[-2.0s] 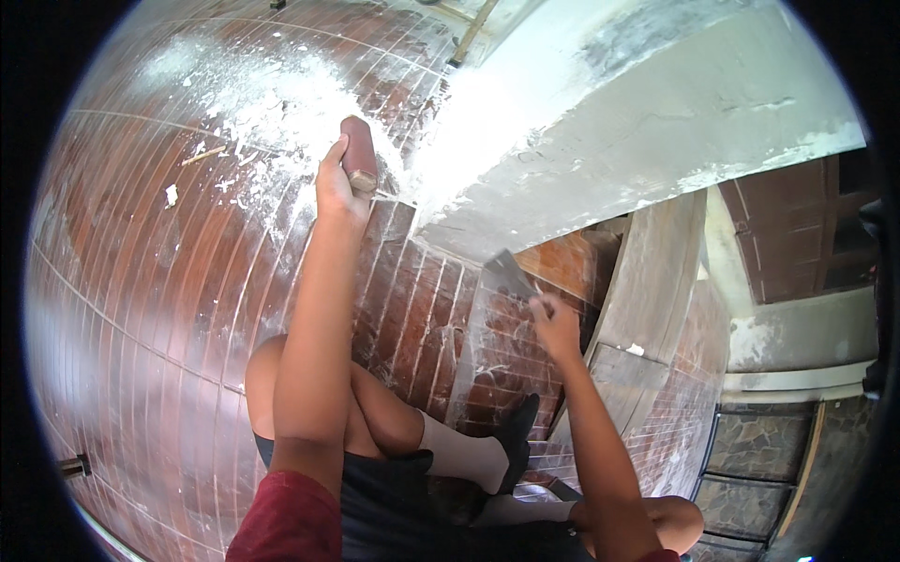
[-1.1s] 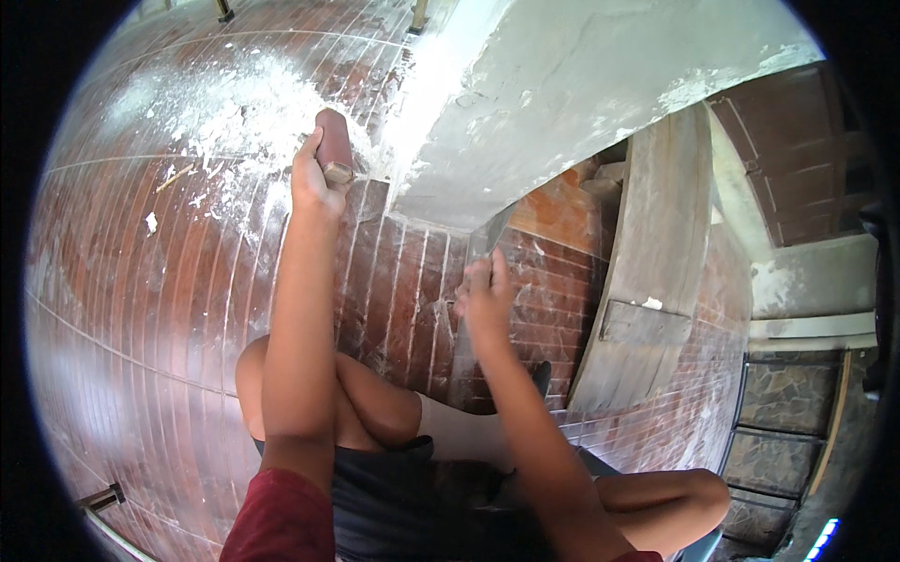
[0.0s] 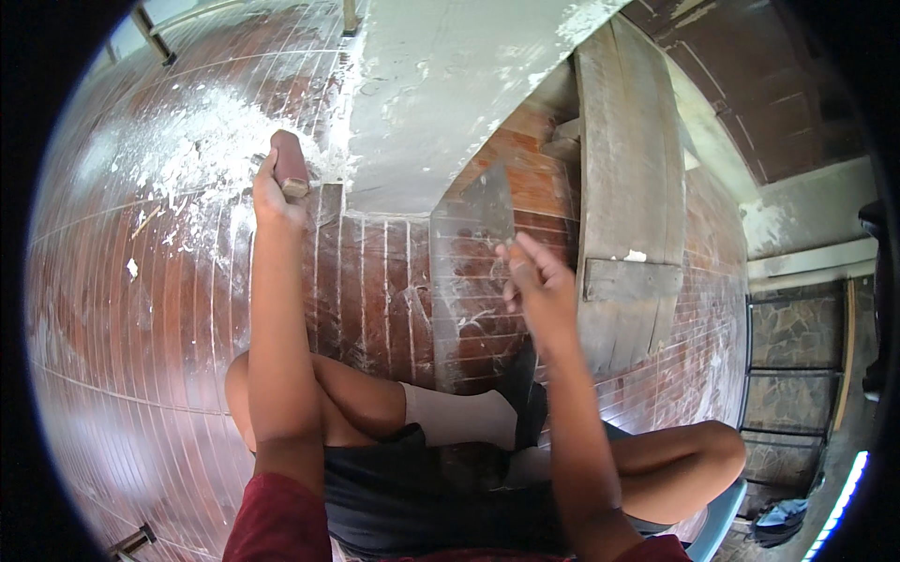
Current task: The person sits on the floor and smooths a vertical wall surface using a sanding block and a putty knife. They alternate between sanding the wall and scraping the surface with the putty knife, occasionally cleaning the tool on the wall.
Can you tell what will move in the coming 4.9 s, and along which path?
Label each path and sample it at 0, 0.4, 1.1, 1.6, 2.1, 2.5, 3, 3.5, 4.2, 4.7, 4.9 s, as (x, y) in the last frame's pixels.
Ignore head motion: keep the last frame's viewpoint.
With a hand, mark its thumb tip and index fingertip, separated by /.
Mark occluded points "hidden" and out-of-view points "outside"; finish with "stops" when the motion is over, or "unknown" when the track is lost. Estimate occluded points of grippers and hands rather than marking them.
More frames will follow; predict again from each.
reddish sanding block: (290, 163) (290, 164) (286, 167) (296, 169) (301, 162) (311, 222) (324, 275) (337, 268) stops
putty knife with orange handle: (495, 225) (598, 93) (506, 151) (478, 167) (489, 223) (531, 138) (478, 172) (475, 190) (472, 176) (473, 158) (485, 140)
left hand: (271, 149)/(280, 147) (274, 151)/(283, 152) (274, 152)/(282, 153) (282, 153)/(291, 155) (289, 147)/(293, 151) (315, 208)/(307, 209) (335, 287)/(305, 261) (342, 267)/(320, 245) stops
right hand: (512, 257)/(519, 235) (662, 83)/(663, 71) (542, 112)/(554, 119) (499, 141)/(507, 145) (512, 199)/(531, 190) (571, 115)/(578, 108) (474, 172)/(473, 160) (483, 176)/(486, 174) (472, 167)/(478, 163) (480, 147)/(487, 142) (488, 122)/(500, 114)

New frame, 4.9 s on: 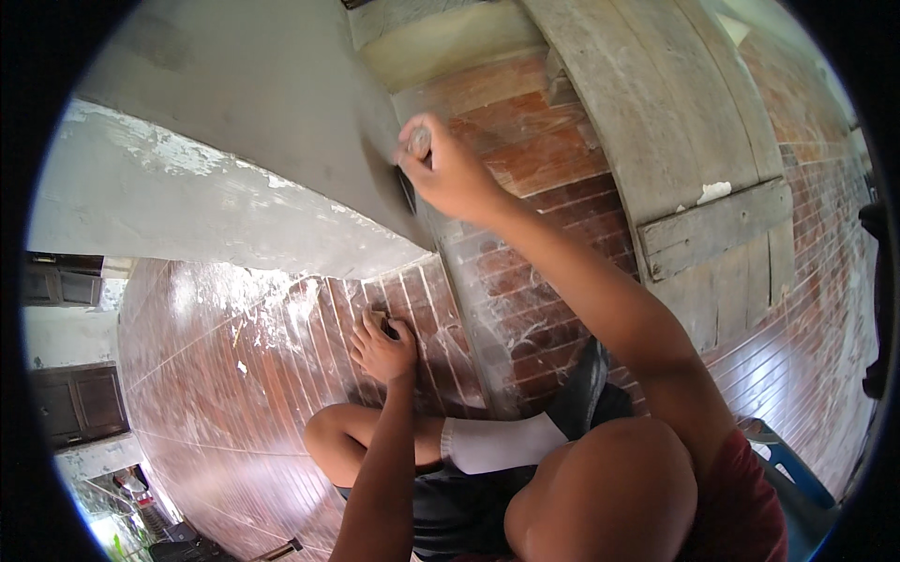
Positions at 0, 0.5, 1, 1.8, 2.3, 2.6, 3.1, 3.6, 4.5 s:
putty knife with orange handle: (409, 176) (415, 175) (427, 181) (415, 216) (431, 208) (422, 220) (446, 210) (431, 220) (418, 190)
right hand: (398, 156)/(408, 136) (413, 154)/(421, 143) (426, 156)/(435, 145) (409, 200)/(419, 187) (422, 187)/(429, 181) (410, 202)/(419, 192) (459, 167)/(465, 166) (419, 202)/(433, 199) (411, 162)/(425, 162)

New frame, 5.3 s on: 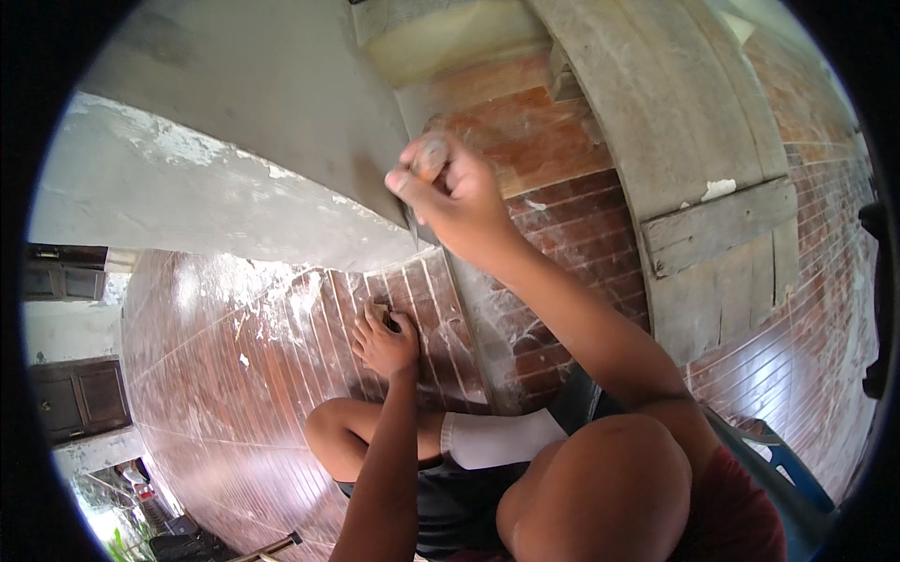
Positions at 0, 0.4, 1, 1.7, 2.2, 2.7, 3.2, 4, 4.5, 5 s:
reddish sanding block: (385, 319) (388, 319) (388, 319) (388, 318) (388, 318) (388, 319) (388, 317) (401, 311) (400, 302) (402, 302)
putty knife with orange handle: (415, 205) (403, 192) (398, 197) (398, 216) (397, 211) (386, 197) (382, 202) (133, 179) (294, 404) (306, 288)
right hand: (391, 170)/(404, 159) (388, 159)/(405, 150) (385, 151)/(399, 140) (371, 184)/(382, 161) (369, 185)/(380, 166) (367, 171)/(378, 151) (365, 173)/(377, 150) (107, 121)/(98, 89) (282, 409)/(250, 369) (299, 294)/(293, 259)

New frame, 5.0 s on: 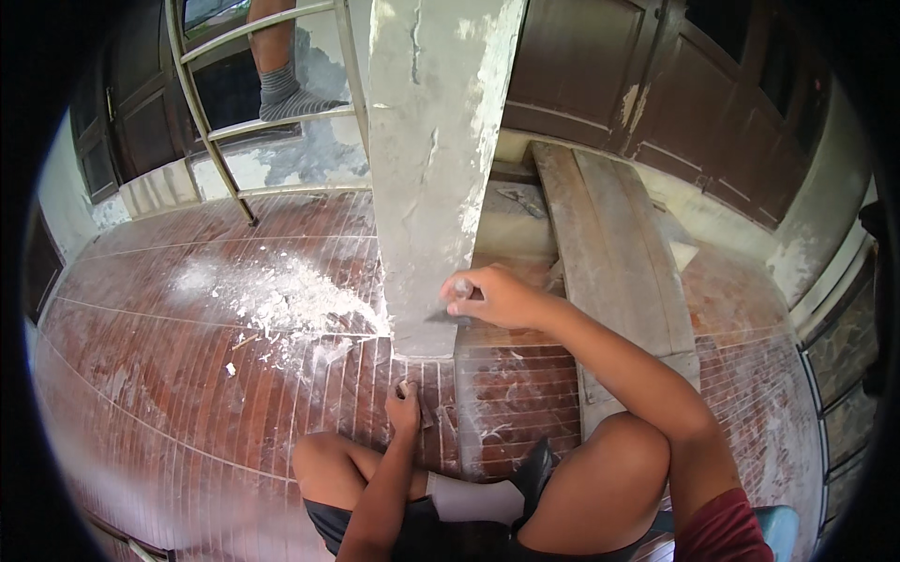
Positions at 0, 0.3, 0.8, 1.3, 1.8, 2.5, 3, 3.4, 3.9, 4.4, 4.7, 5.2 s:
reddish sanding block: (404, 391) (405, 388) (407, 388) (414, 387) (405, 384) (406, 386) (413, 384) (421, 391) (429, 397) (419, 393) (430, 397) (386, 379)
putty knife with orange handle: (450, 309) (450, 308) (461, 287) (446, 338) (421, 404) (423, 368) (468, 352) (441, 352) (432, 354) (432, 356) (432, 358) (479, 340)
left hand: (412, 384)/(401, 379) (413, 383)/(402, 379) (415, 382)/(405, 378) (393, 370)/(418, 363) (385, 372)/(412, 357) (383, 366)/(408, 359) (392, 361)/(419, 353) (406, 369)/(423, 355) (410, 369)/(431, 363) (400, 369)/(419, 361) (412, 373)/(431, 364) (362, 361)/(384, 349)
right hand: (451, 308)/(447, 294) (456, 298)/(452, 287) (470, 280)/(468, 265) (458, 311)/(454, 296) (437, 409)/(423, 398) (445, 363)/(437, 350) (484, 317)/(477, 303) (453, 328)/(449, 313) (445, 339)/(440, 322) (446, 344)/(441, 324) (444, 347)/(437, 327) (501, 296)/(510, 284)

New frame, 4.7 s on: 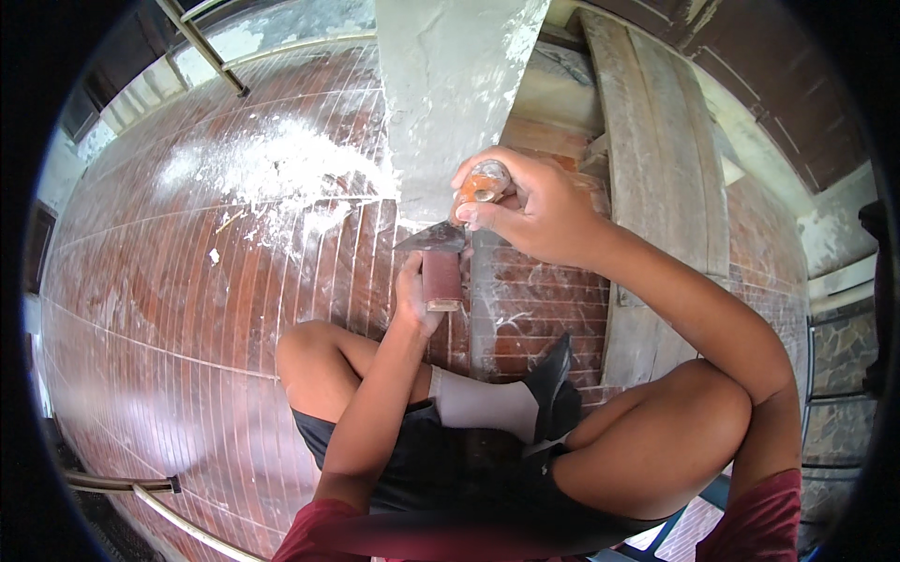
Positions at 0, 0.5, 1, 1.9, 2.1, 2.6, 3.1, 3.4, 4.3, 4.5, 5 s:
reddish sanding block: (442, 275) (388, 252) (414, 259) (437, 275) (420, 264) (383, 255) (338, 184) hidden hidden outside outside
putty knife with orange handle: (450, 229) (510, 209) (524, 204) (443, 231) (444, 228) (528, 77) (502, 282) (475, 297) (517, 288) stops
left hand: (421, 245)/(445, 234) (359, 229)/(387, 214) (390, 231)/(423, 226) (417, 250)/(437, 235) (399, 241)/(424, 229) (357, 238)/(383, 221) (315, 162)/(316, 152) unknown
right hand: (469, 214)/(460, 184) (547, 156)/(555, 145) (551, 149)/(547, 141) (452, 211)/(457, 159) (462, 205)/(464, 151) (605, 67)/(616, 49) (508, 279)/(490, 273) (479, 285)/(457, 274) (523, 272)/(500, 260) (524, 271)/(501, 261) (522, 285)/(507, 273)

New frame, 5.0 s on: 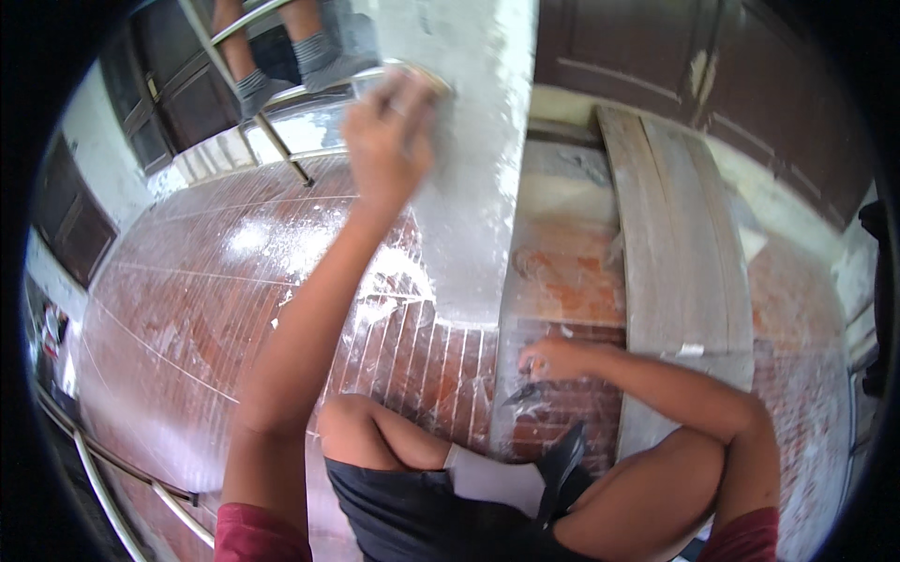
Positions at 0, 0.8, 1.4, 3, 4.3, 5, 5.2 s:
reddish sanding block: (408, 87) (465, 374) (463, 379) (476, 117) (470, 138) (469, 127) (466, 124)
putty knife with orange handle: (532, 385) (553, 403) (549, 401) (528, 396) stops
left hand: (423, 111)/(424, 78) (456, 370)/(460, 357) (457, 378)/(456, 378) (471, 149)/(464, 104) (471, 159)/(457, 123) (468, 152)/(455, 113) (465, 147)/(455, 110)
right hand: (536, 378)/(524, 367) (559, 388)/(540, 381) (560, 389)/(541, 381) (534, 384)/(515, 374) stops

